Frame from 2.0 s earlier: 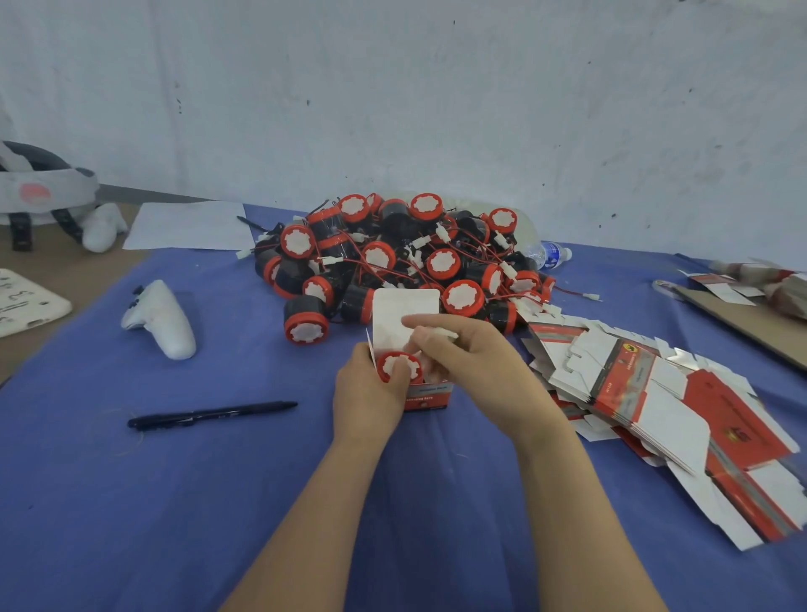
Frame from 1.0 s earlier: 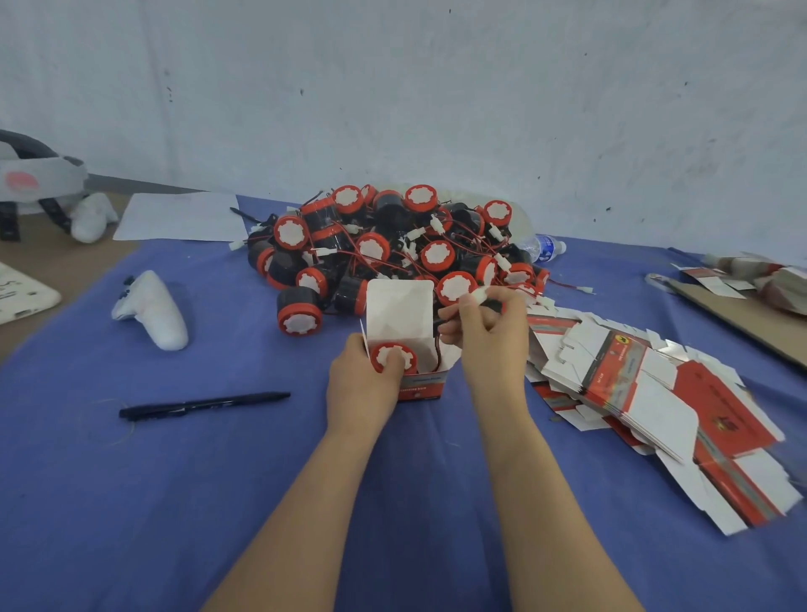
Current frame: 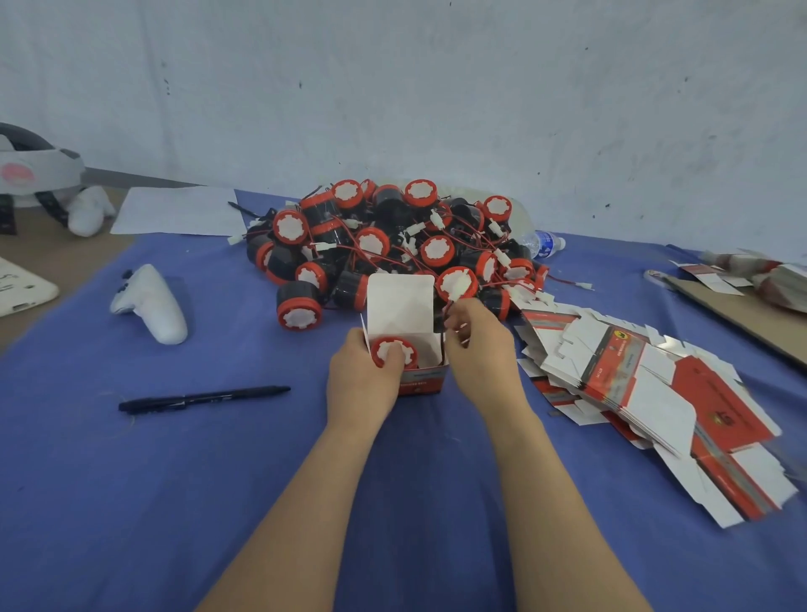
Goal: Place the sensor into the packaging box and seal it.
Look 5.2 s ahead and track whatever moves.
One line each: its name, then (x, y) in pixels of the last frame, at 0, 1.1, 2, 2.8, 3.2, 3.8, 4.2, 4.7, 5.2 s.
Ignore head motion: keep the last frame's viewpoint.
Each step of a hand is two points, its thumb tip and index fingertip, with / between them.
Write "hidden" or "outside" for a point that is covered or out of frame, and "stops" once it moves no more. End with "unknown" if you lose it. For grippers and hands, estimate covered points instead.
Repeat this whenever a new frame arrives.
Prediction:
red and black wired sensor: (393, 353) (394, 354) (398, 357) (398, 357) (404, 357) (417, 356) (421, 358) hidden hidden
left hand: (390, 340)/(378, 335) (390, 340)/(377, 336) (422, 342)/(382, 344) (415, 342)/(379, 342) (395, 346)/(380, 346) (397, 345)/(395, 331) (398, 344)/(394, 327) (391, 343)/(384, 327) (395, 329)/(418, 320)
right hand: (454, 330)/(443, 319) (443, 318)/(433, 312) (426, 341)/(420, 354) (432, 330)/(425, 331) (436, 346)/(419, 345) (447, 345)/(441, 317) (432, 335)/(438, 323) (424, 339)/(426, 335) (439, 353)/(433, 320)

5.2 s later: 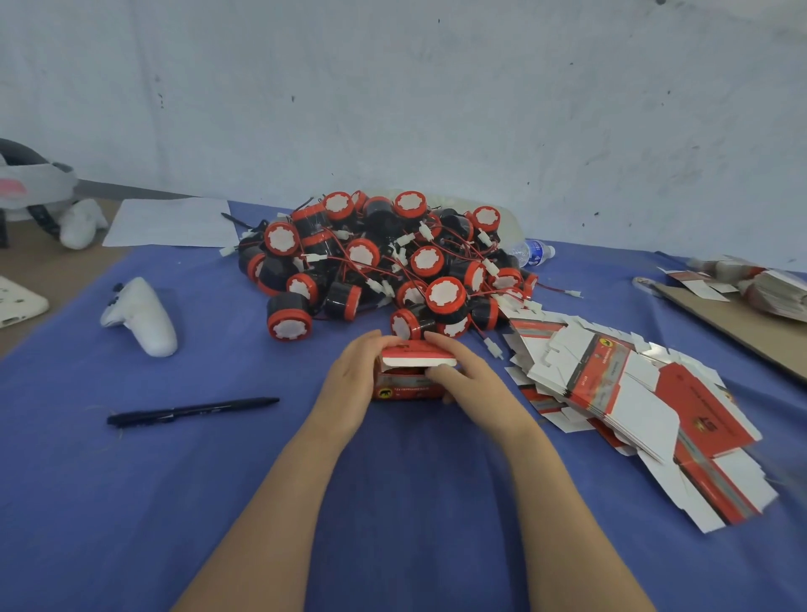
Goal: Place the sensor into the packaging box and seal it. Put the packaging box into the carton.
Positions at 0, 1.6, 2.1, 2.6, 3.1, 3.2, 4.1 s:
red and white packaging box: (411, 371) (414, 344) hidden hidden hidden hidden hidden
red and white packaging box: (598, 376) (598, 376) (598, 376) (598, 376) (601, 366) (604, 367) (479, 283)
left hand: (383, 339)/(406, 330) (393, 332)/(377, 312) unknown
right hand: (426, 362)/(421, 329) (441, 342)/(431, 330) unknown

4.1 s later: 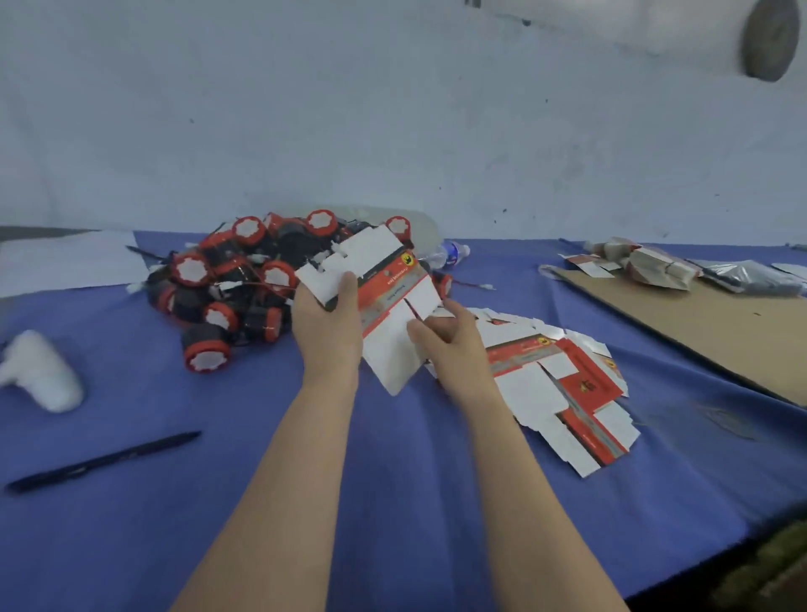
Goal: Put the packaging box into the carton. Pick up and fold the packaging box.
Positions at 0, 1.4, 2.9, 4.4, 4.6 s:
red and white packaging box: (382, 297) (289, 338) (309, 361) (328, 360) (321, 364)
left hand: (347, 270)/(341, 262) (270, 318)/(227, 320) (282, 358)/(274, 313) (315, 362)/(303, 313) (300, 370)/(292, 321)
right hand: (413, 322)/(429, 302) (313, 330)/(324, 309) (344, 322)/(317, 316) (337, 367)/(337, 333) (329, 370)/(328, 331)

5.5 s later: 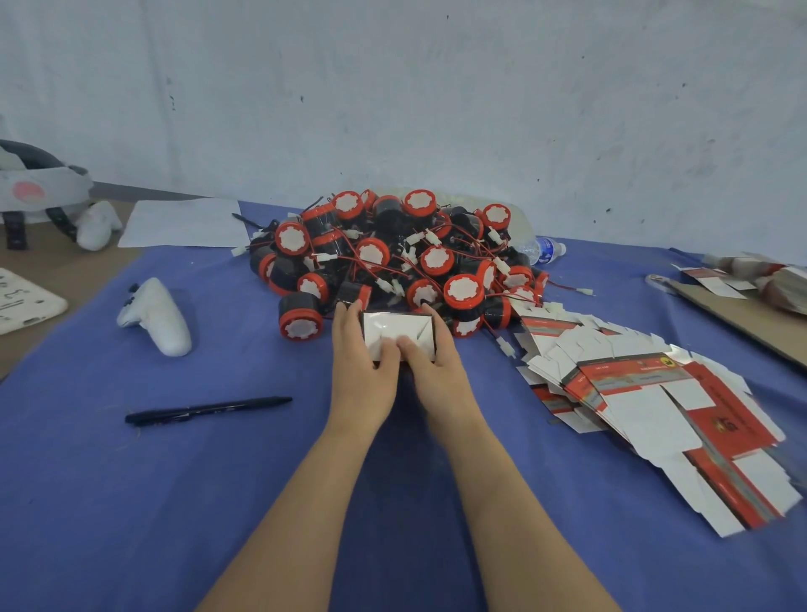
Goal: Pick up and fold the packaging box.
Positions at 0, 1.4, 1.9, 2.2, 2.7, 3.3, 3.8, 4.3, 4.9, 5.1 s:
red and white packaging box: (398, 338) (424, 300) (382, 313) (385, 315) (395, 325) (405, 345) (420, 356) (421, 318) (382, 326) (396, 338)
left hand: (386, 337)/(358, 293) (404, 303)/(403, 319) (402, 308)/(379, 290) (367, 317)/(385, 314) (366, 311)/(364, 312) (393, 320)/(386, 318) (399, 337)/(415, 320) (363, 287)/(399, 299) (352, 290)/(394, 290) (391, 305)/(392, 317)
right hand: (399, 340)/(416, 306) (407, 317)/(413, 323) (380, 369)/(371, 318) (376, 346)/(376, 314) (399, 330)/(404, 301) (446, 340)/(439, 362) (417, 368)/(421, 356) (470, 303)/(462, 314) (414, 336)/(413, 359) (434, 332)/(428, 302)

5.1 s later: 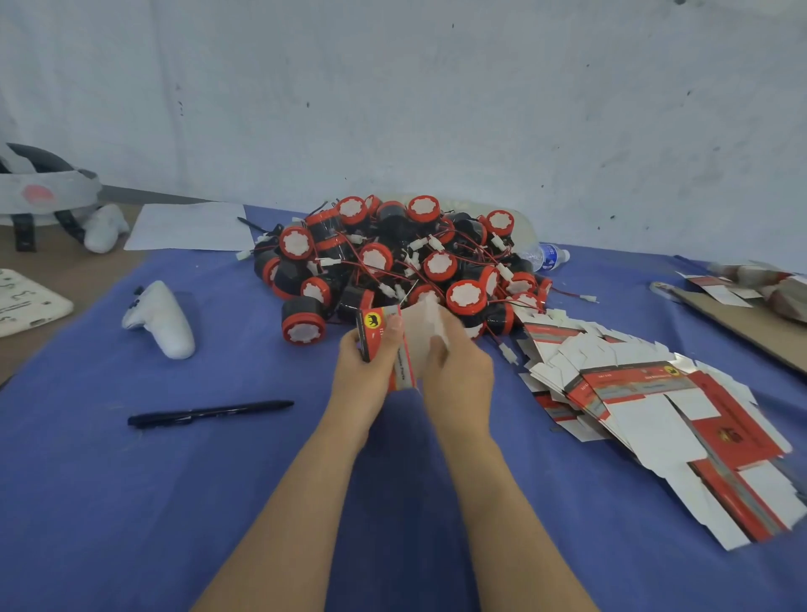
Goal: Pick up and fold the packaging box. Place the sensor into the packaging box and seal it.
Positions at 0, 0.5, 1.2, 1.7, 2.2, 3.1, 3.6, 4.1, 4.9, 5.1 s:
red and white packaging box: (398, 343) (397, 343) (369, 327) (389, 338) (405, 361) (421, 379) stops
red and black wired sensor: (465, 299) (465, 299) (465, 299) (458, 300) (428, 331) (404, 365) stops
left hand: (394, 311)/(395, 323) (390, 310)/(384, 314) (353, 300)/(350, 302) (381, 323)/(365, 313) (424, 389)/(396, 361) (417, 362)/(389, 354) stops
right hand: (437, 337)/(431, 308) (443, 315)/(417, 342) (487, 313)/(511, 290) (448, 304)/(482, 283) (414, 337)/(439, 288) (491, 324)/(471, 324) (453, 341)/(452, 352) (442, 308)/(444, 346) (445, 333)/(457, 341) (440, 344)/(451, 349)

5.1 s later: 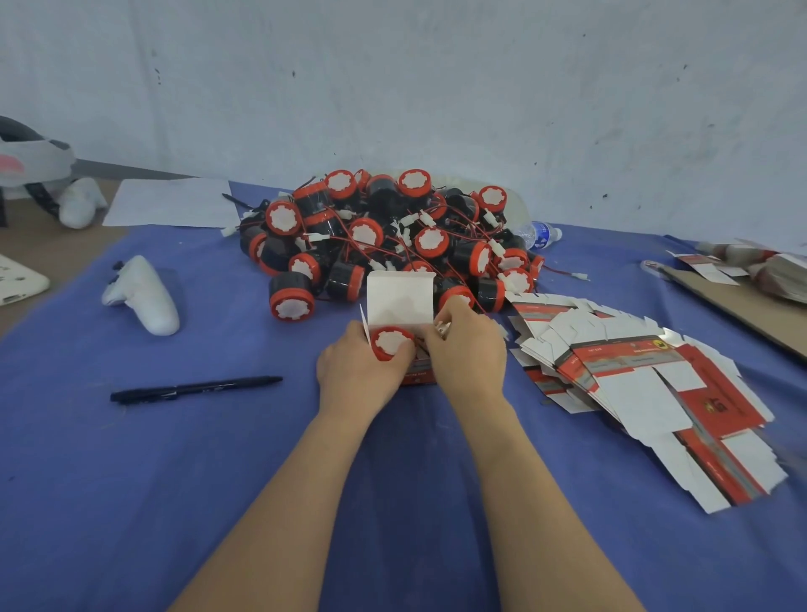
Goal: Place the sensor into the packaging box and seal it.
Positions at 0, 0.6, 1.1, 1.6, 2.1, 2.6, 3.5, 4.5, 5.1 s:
red and white packaging box: (411, 360) (412, 360) (414, 358) (415, 357) (424, 352) (420, 354) (421, 348) (459, 311) hidden
red and black wired sensor: (391, 343) (392, 343) (398, 346) (397, 346) (422, 342) hidden hidden hidden hidden
left hand: (407, 338)/(375, 331) (410, 339)/(375, 335) (415, 337)/(372, 330) (415, 336)/(376, 328) (400, 299)/(423, 318) (395, 330)/(395, 314) (409, 339)/(414, 314) (447, 289)/(425, 259) unknown
right hand: (431, 319)/(442, 324) (421, 335)/(424, 337) (436, 330)/(440, 327) (424, 325)/(438, 351) (447, 341)/(457, 324) (432, 315)/(422, 338) (439, 331)/(429, 317) (492, 301)/(485, 293) unknown

